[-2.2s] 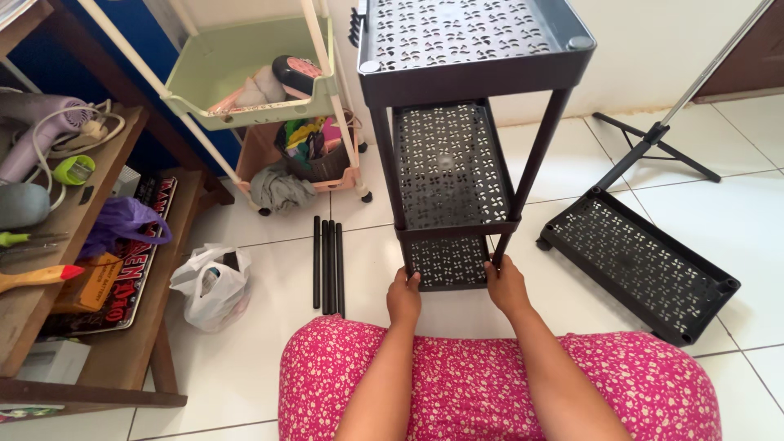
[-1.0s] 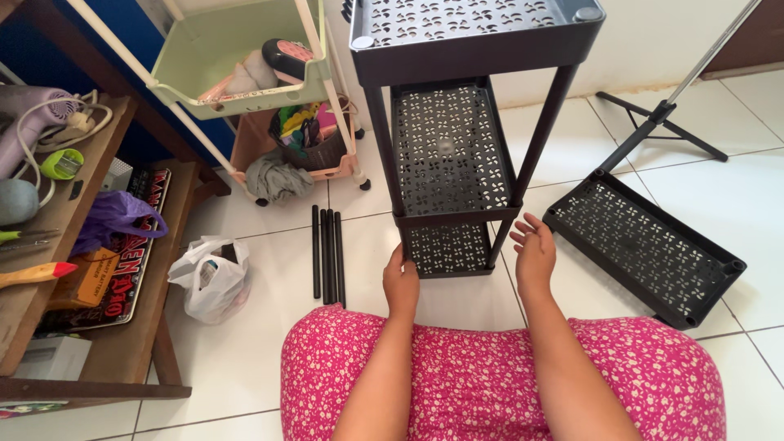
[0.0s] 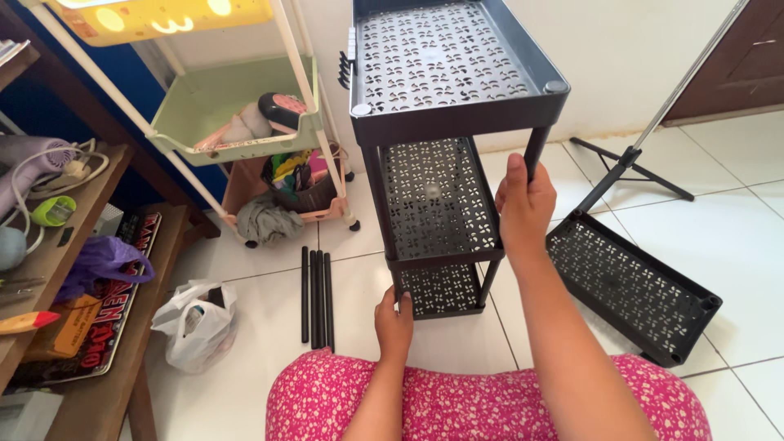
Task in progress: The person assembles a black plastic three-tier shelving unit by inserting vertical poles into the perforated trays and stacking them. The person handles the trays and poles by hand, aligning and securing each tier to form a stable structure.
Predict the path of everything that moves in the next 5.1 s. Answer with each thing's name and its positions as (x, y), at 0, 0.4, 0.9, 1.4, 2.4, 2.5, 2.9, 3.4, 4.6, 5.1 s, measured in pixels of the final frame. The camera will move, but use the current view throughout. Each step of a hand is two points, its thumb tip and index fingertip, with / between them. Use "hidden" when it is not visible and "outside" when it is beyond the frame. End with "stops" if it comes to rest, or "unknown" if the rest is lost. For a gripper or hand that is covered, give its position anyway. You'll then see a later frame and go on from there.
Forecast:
black three-tier shelf unit: (439, 178) (436, 177) (437, 178) (438, 179) (436, 182) (436, 182) (437, 176) (435, 169) (450, 182) (493, 200)
left hand: (406, 294)/(402, 284) (405, 293)/(400, 285) (397, 298)/(389, 276) (397, 192)/(387, 179) (387, 184)/(389, 192) (387, 184)/(387, 193) (381, 181)/(380, 190) (380, 182)/(380, 191) (377, 166)/(376, 174) (376, 149)/(369, 145)
right hand: (518, 155)/(508, 180) (512, 156)/(507, 187) (510, 159)/(512, 189) (508, 162)/(508, 189) (496, 177)/(512, 199) (497, 175)/(513, 197) (491, 157)/(531, 144) (506, 131)/(499, 169) (488, 169)/(501, 195) (470, 214)/(447, 228)

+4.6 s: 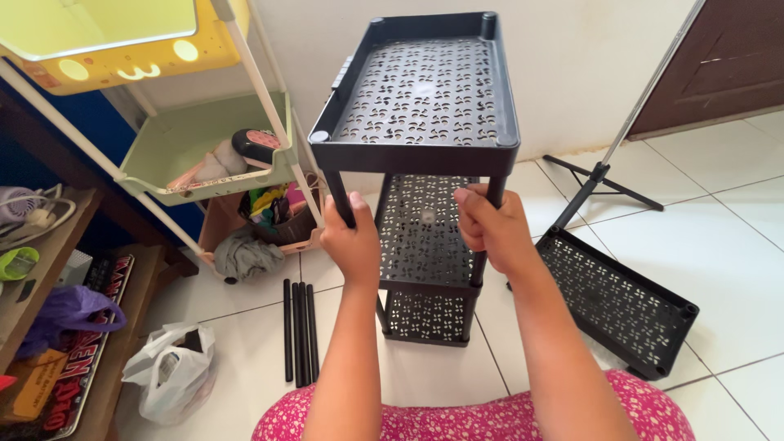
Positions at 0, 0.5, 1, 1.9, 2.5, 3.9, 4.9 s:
black three-tier shelf unit: (426, 206) (469, 221) (475, 231) (446, 233) stops
left hand: (354, 194)/(354, 200) (353, 176)/(347, 173) (445, 198)/(395, 144) (332, 162)/(282, 124) (324, 170)/(286, 139) (290, 169)/(308, 151) (294, 176)/(305, 145)
right hand: (462, 191)/(476, 215) (445, 237)/(425, 251) (422, 236)/(405, 230) (560, 154)/(568, 172) (562, 168)/(583, 185) (621, 96)/(605, 112) (625, 98)/(609, 111)

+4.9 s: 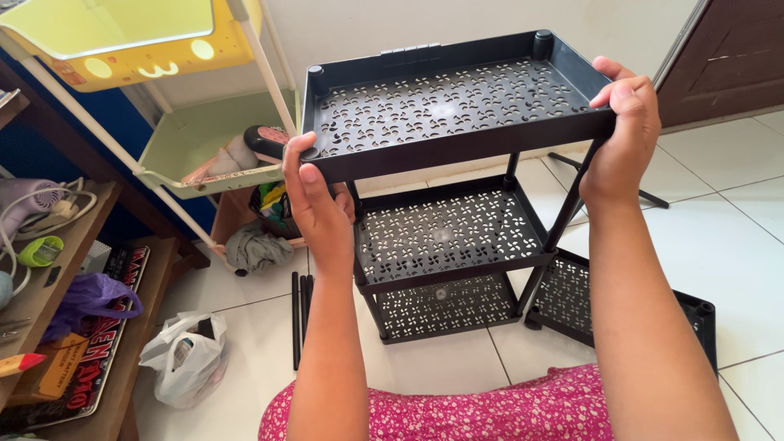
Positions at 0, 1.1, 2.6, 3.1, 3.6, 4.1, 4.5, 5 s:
black three-tier shelf unit: (446, 220) (447, 221) (444, 220) (443, 220) (445, 222) (442, 217) (444, 215) (441, 191)
left hand: (304, 168)/(314, 139) (309, 170)/(310, 137) (363, 231)/(356, 225) (355, 222)/(363, 253) (357, 224)/(361, 251) (367, 284)/(348, 264) (385, 286)/(367, 282) (377, 286)/(370, 277)
right hand: (621, 96)/(606, 109) (624, 94)/(608, 109) (598, 125)/(647, 92) (555, 181)/(551, 207) (547, 206)/(546, 214) (529, 237)/(539, 227) (535, 234)/(545, 244) (520, 239)/(535, 236)

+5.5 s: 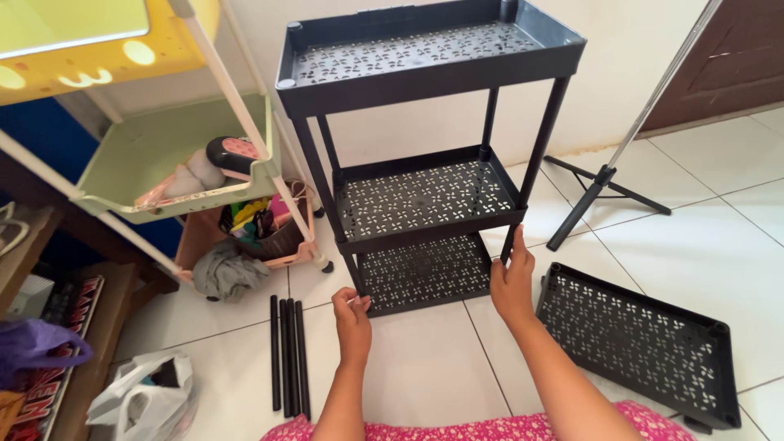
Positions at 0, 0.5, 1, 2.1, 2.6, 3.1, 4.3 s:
black three-tier shelf unit: (423, 189) (418, 174) stops
black perforated tray with wheels: (635, 343) (635, 343) (622, 330) (489, 357) (490, 360) (496, 375) (496, 378)
black plastic pole: (301, 356) (301, 356) (301, 356) (300, 343) (310, 338) (339, 305) (375, 317)
left hand: (357, 298)/(359, 291) (362, 285)/(365, 269) (358, 288)/(361, 274) (291, 366)/(286, 368) (309, 371)/(307, 372) (359, 353)/(353, 350) (412, 372)/(402, 358)
right hand: (499, 262)/(524, 228) (485, 255)/(505, 224) (527, 300)/(566, 288) (424, 390)/(408, 365) (430, 382)/(403, 368) (425, 396)/(408, 382) (415, 384)/(414, 373)

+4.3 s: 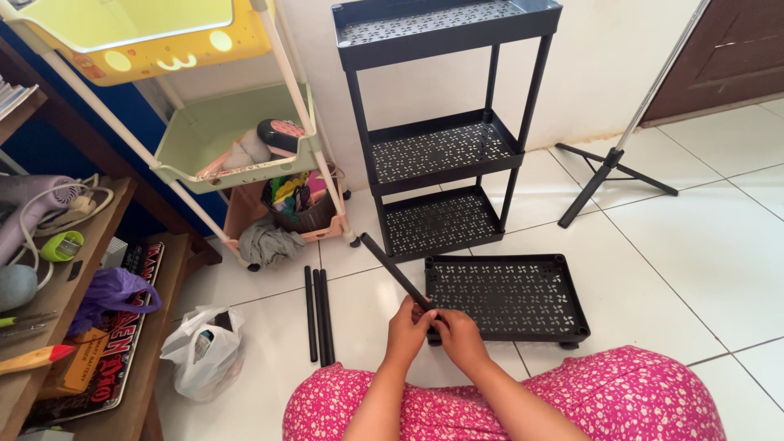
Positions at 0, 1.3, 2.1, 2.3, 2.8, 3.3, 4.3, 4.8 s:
black plastic pole: (399, 276) (427, 296) (441, 302) (439, 301) (431, 295) (426, 294) (421, 290) (427, 292)
left hand: (433, 312)/(425, 302) (434, 327)/(427, 309) stops
right hand: (437, 321)/(436, 313) (437, 334)/(434, 327) (437, 334)/(437, 329) (437, 336)/(437, 330) (436, 333)/(435, 328) (435, 332)/(435, 327) (435, 333)/(433, 326) (437, 330)/(431, 309)

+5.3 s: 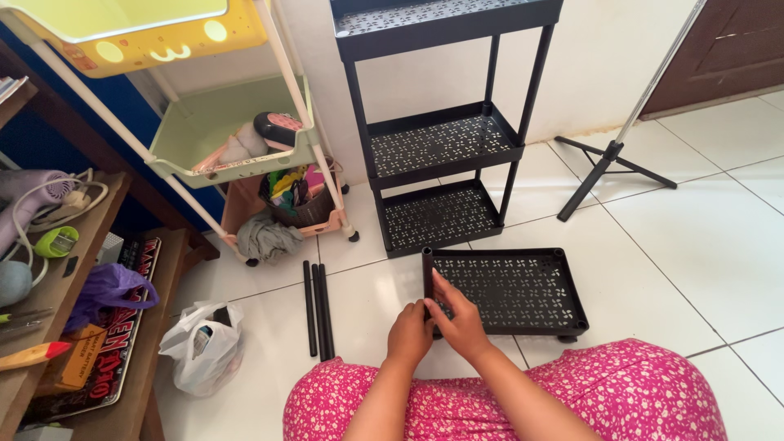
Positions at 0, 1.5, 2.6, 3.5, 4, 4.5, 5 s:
black perforated tray with wheels: (503, 292) (500, 293) (466, 293) stops
black plastic pole: (429, 288) (423, 291) (382, 281) stops
black plastic pole: (326, 311) (326, 311) (326, 311) (326, 311) (321, 305) (337, 295) (316, 250)
left hand: (432, 320)/(426, 307) (425, 318)/(419, 306) (393, 265)/(394, 281) (338, 315)/(326, 311) (341, 318)/(329, 313) (346, 313)/(332, 308) (348, 276)/(324, 263)
right hand: (429, 303)/(435, 270) (432, 320)/(437, 290) (464, 335)/(471, 312) (466, 335)/(474, 312) (466, 336)/(474, 314) (465, 336)/(472, 314) (469, 320)/(477, 289)

